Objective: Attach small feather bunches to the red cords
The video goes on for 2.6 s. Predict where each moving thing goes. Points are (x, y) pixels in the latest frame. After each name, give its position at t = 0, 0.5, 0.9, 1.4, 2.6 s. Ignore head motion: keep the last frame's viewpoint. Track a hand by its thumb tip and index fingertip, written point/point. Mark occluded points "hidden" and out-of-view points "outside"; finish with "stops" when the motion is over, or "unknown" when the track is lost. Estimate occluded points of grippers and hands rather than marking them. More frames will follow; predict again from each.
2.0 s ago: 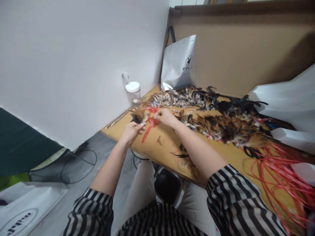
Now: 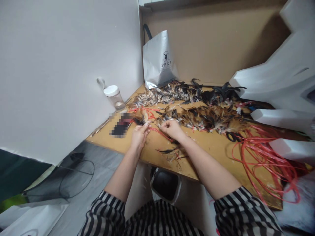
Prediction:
small brown and black feather bunch: (141, 119) (136, 118) (149, 121) (150, 123) (136, 121)
short red plastic cord: (158, 130) (162, 129) (160, 129) (159, 133) (143, 133)
left hand: (148, 124)/(149, 123) (145, 125)/(145, 123) (154, 129)/(156, 128) (156, 129)/(157, 130) (142, 127)/(140, 130)
right hand: (161, 129)/(161, 131) (161, 128)/(161, 130) (159, 127)/(160, 127) (158, 130)/(158, 132) (174, 115)/(174, 115)

